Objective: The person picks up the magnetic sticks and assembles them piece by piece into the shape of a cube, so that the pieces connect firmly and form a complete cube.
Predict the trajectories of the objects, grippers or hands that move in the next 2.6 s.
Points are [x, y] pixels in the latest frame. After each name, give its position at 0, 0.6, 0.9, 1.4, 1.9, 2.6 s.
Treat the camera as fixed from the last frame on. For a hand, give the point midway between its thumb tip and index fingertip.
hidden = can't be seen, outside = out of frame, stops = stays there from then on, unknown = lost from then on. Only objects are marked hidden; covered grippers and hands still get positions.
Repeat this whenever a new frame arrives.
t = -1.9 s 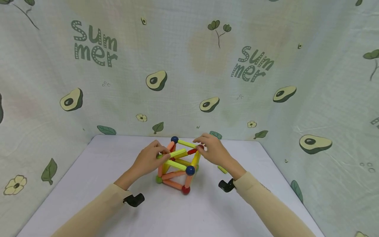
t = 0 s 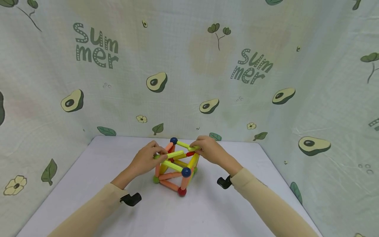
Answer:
left hand: [167, 159] [167, 159] [167, 159] [183, 156] stops

